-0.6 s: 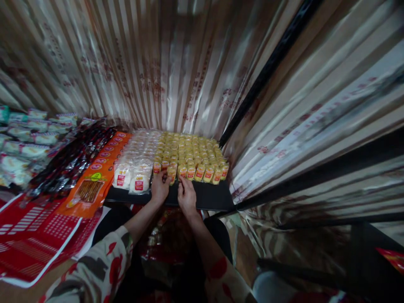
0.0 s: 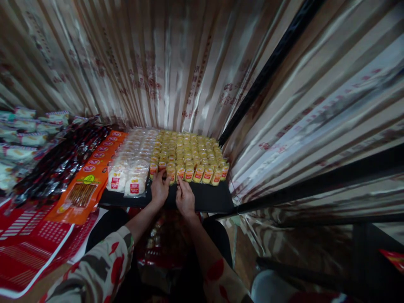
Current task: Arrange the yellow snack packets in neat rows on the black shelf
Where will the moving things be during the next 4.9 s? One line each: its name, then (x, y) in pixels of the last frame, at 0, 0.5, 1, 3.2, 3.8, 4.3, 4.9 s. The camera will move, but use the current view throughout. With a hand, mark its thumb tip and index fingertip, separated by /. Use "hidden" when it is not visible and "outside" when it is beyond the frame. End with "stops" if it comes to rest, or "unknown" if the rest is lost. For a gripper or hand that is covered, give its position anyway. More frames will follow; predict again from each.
yellow snack packet: hidden hidden hidden hidden (154, 221) (157, 186) (162, 173)

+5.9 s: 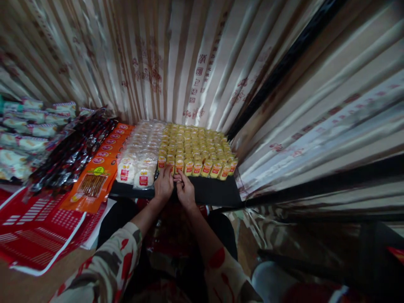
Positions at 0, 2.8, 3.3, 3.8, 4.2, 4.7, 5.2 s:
yellow snack packet: hidden (164, 214) (165, 199) (167, 184) (164, 170) (163, 169) (162, 168)
left hand: (170, 175)/(172, 168) (158, 220)/(160, 215) (160, 212)/(159, 202) (160, 194)/(159, 180) (164, 194)/(166, 182) (165, 188)/(166, 178) (164, 187)/(164, 176)

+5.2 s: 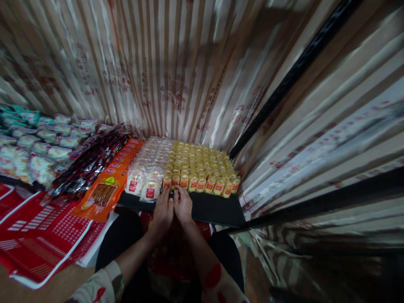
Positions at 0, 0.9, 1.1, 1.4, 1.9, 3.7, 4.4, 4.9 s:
right hand: (177, 192)/(175, 187) (178, 194)/(177, 183) (178, 195)/(178, 182) (177, 195)/(179, 181) (178, 196)/(178, 182) (162, 253)/(158, 251) (170, 239)/(168, 233) (168, 238)/(167, 231)

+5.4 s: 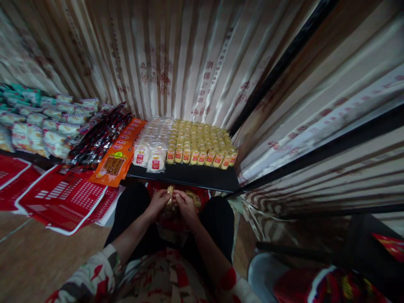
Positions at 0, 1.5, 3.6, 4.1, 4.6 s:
yellow snack packet: (170, 194) (174, 164) (171, 159) stops
left hand: (173, 195)/(172, 193) (175, 175)/(177, 171) unknown
right hand: (176, 195)/(173, 192) (176, 170)/(176, 169) unknown

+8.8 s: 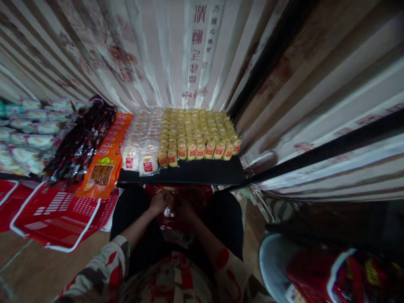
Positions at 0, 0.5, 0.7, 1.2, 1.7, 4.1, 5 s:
yellow snack packet: (169, 200) (184, 189) (187, 173) (184, 157) (182, 154) (182, 157) (182, 157)
yellow snack packet: hidden hidden hidden hidden hidden (179, 202) (191, 200)
left hand: (169, 197)/(169, 196) (177, 187)/(178, 184) (181, 181)/(184, 176) (184, 172)/(186, 164) (184, 172)/(186, 163) unknown
right hand: (173, 203)/(171, 203) (184, 193)/(183, 188) (187, 177)/(187, 173) (186, 162)/(187, 159) (187, 162)/(187, 161) (185, 206)/(183, 202) (196, 204)/(195, 196)

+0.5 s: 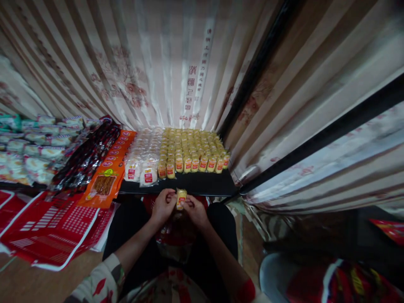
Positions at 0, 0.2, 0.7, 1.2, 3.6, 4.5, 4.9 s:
yellow snack packet: (181, 199) (185, 183) (182, 169) stops
yellow snack packet: hidden hidden hidden hidden (177, 213) (187, 209) (187, 207)
left hand: (175, 196)/(176, 194) (180, 189)/(182, 186) (182, 182)/(184, 176) (181, 182)/(183, 175) unknown
right hand: (182, 202)/(180, 198) (185, 187)/(184, 184) (184, 173)/(184, 171) (184, 174)/(184, 173) (182, 217)/(180, 213) (192, 212)/(191, 206) (192, 215)/(187, 205)

